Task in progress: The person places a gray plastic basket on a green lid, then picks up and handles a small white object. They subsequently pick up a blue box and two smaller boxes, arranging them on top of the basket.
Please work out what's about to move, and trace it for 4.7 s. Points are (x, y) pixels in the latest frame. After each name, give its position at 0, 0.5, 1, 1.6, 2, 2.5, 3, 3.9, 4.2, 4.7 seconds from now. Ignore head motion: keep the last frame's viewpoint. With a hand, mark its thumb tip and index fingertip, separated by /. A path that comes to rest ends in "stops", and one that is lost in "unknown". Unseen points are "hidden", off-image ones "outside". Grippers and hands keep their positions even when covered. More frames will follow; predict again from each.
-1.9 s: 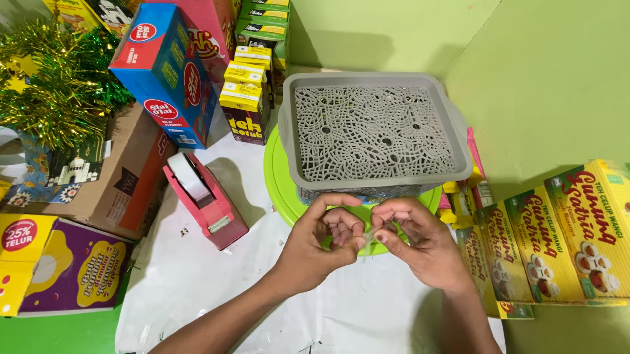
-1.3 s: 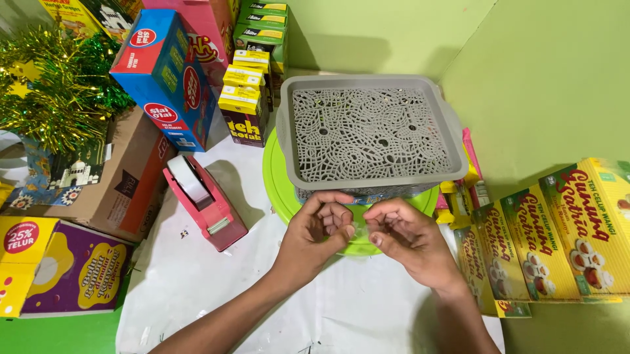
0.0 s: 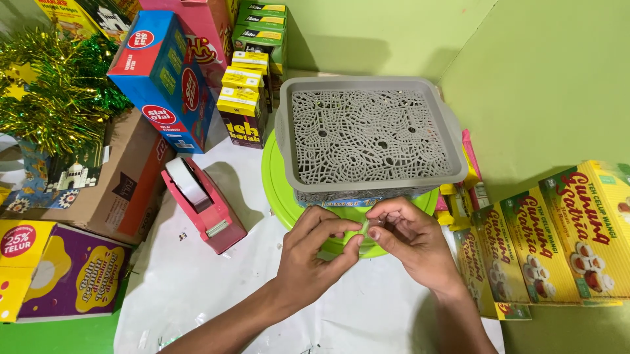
small piece of clear tape: (365, 234) (363, 233) (364, 234) (364, 233) (361, 233) (359, 226) (360, 231) (353, 217) stops
left hand: (359, 236)/(357, 226) (361, 238)/(359, 228) (362, 239)/(359, 230) (362, 241)/(362, 235) (359, 237)/(356, 235) (354, 226)/(355, 228) (360, 236)/(354, 241) (349, 224)/(346, 208) (347, 221)/(346, 216) (346, 220)/(344, 216)
right hand: (373, 230)/(370, 218) (370, 231)/(368, 219) (369, 232)/(368, 221) (369, 233)/(365, 223) (365, 230)/(367, 231) (363, 227)/(365, 226) (367, 227)/(367, 229) (359, 231)/(376, 211) (356, 232)/(362, 216) (356, 231)/(359, 218)

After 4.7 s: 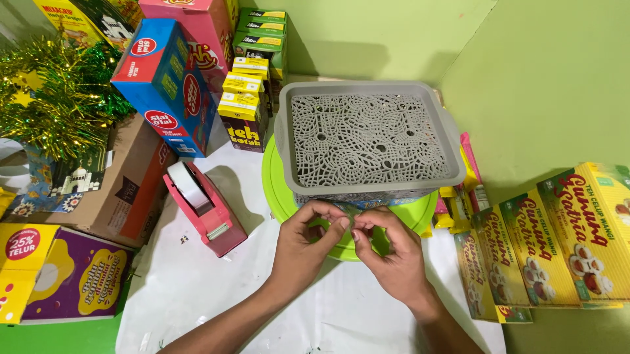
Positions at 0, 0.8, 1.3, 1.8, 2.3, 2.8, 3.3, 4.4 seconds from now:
small piece of clear tape: (350, 217) (352, 222) (353, 226) (354, 230) (354, 234) (354, 240) (359, 228) (359, 224)
left hand: (345, 222)/(343, 218) (349, 224)/(345, 221) (349, 227)/(341, 219) (353, 228)/(355, 222) (351, 228)/(349, 227) (352, 230)/(349, 231) (353, 231)/(351, 222) (355, 237)/(355, 218)
right hand: (356, 233)/(358, 220) (359, 235)/(359, 222) (359, 234)/(359, 225) (359, 234)/(358, 228) (359, 234)/(359, 230) (362, 233)/(364, 241) (368, 226)/(366, 233) (370, 228)/(370, 217)

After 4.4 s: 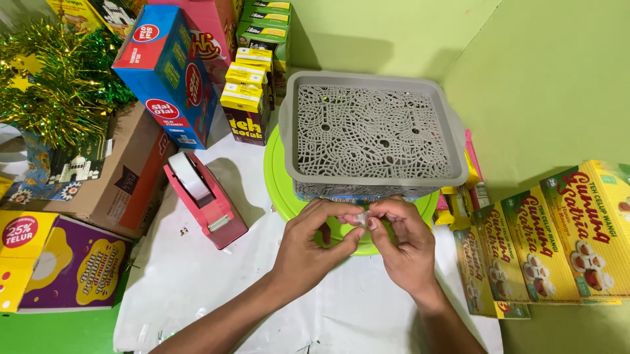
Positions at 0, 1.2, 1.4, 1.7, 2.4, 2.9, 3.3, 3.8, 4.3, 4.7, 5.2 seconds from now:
small piece of clear tape: (362, 218) (363, 223) (364, 223) (360, 219) (357, 215) (359, 221) (365, 223) (359, 232) (369, 234) (371, 229) (363, 233)
left hand: (359, 231)/(360, 212) (360, 230)/(358, 213) (360, 230)/(358, 215) (356, 224)/(358, 217) (349, 219)/(349, 213) (353, 223)/(362, 210) (359, 229)/(364, 213) (359, 227)/(361, 214) (364, 242)/(365, 224) (367, 245)/(363, 222) (360, 233)/(360, 217)
right hand: (374, 222)/(374, 211) (367, 227)/(367, 214) (368, 227)/(369, 217) (369, 226)/(367, 211) (365, 223)/(369, 202) (370, 225)/(374, 202) (371, 221)/(377, 196) (362, 231)/(376, 205) (369, 235)/(393, 213) (376, 232)/(399, 210) (371, 233)/(389, 216)

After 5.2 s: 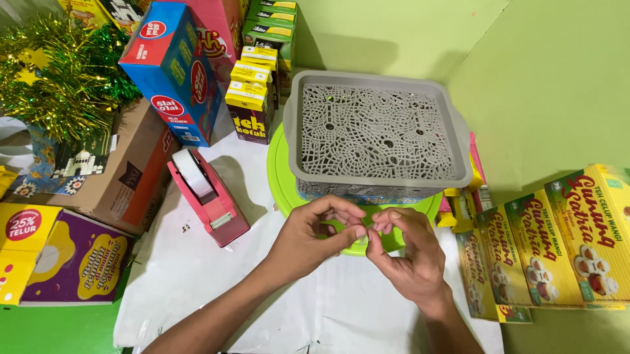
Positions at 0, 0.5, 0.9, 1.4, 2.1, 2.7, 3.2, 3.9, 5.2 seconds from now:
small piece of clear tape: (365, 233) (358, 228) (350, 241) (361, 234) (352, 228) (350, 219) (356, 231) (364, 225) (360, 232)
left hand: (363, 233)/(362, 217) (356, 225)/(354, 207) (342, 216)/(337, 201) (352, 233)/(355, 230) (346, 218)/(342, 217) (343, 209)/(345, 212) (350, 218)/(351, 221) (357, 225)/(364, 221) (351, 234)/(362, 217)
right hand: (374, 233)/(393, 216) (367, 238)/(378, 230) (364, 245)/(371, 239) (369, 238)/(379, 231) (361, 243)/(369, 236) (389, 240)/(384, 216) (367, 232)/(366, 223) (374, 228)/(372, 224) (376, 238)/(365, 230)

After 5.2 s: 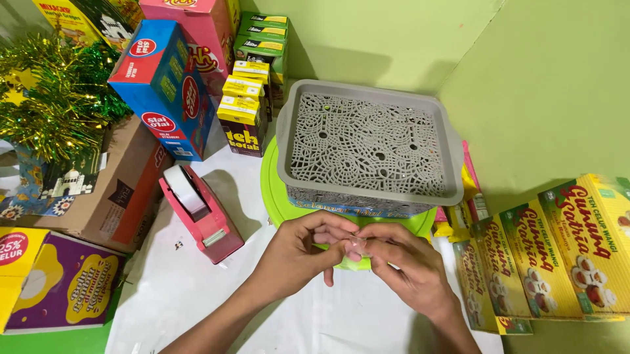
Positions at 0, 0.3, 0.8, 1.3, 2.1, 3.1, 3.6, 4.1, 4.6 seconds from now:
small piece of clear tape: (355, 247) (354, 249) (355, 249) (357, 245) (366, 229) (355, 239) stops
left hand: (347, 249)/(357, 232) (344, 255)/(359, 226) (346, 258)/(357, 219) (359, 261)/(356, 215) (351, 249)/(354, 210) (348, 243)/(354, 228) stops
right hand: (372, 253)/(361, 245) (372, 253)/(361, 243) (369, 255)/(365, 243) (369, 251)/(360, 236) (377, 230)/(375, 228) (363, 244)/(370, 238) (362, 242)/(369, 238) stops

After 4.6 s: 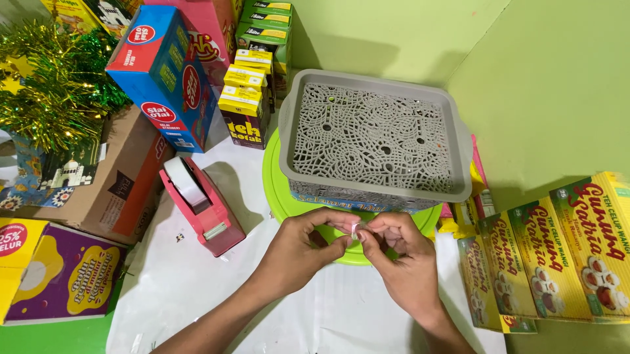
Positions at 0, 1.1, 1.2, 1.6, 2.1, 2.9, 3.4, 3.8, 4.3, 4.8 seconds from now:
left hand: (351, 238)/(359, 221) (352, 238)/(360, 224) (353, 235)/(359, 224) (349, 227)/(356, 224) (349, 233)/(359, 229) (350, 233)/(353, 232) (346, 232)/(353, 233) (357, 237)/(359, 233) (355, 234)/(361, 226) (348, 235)/(360, 237)

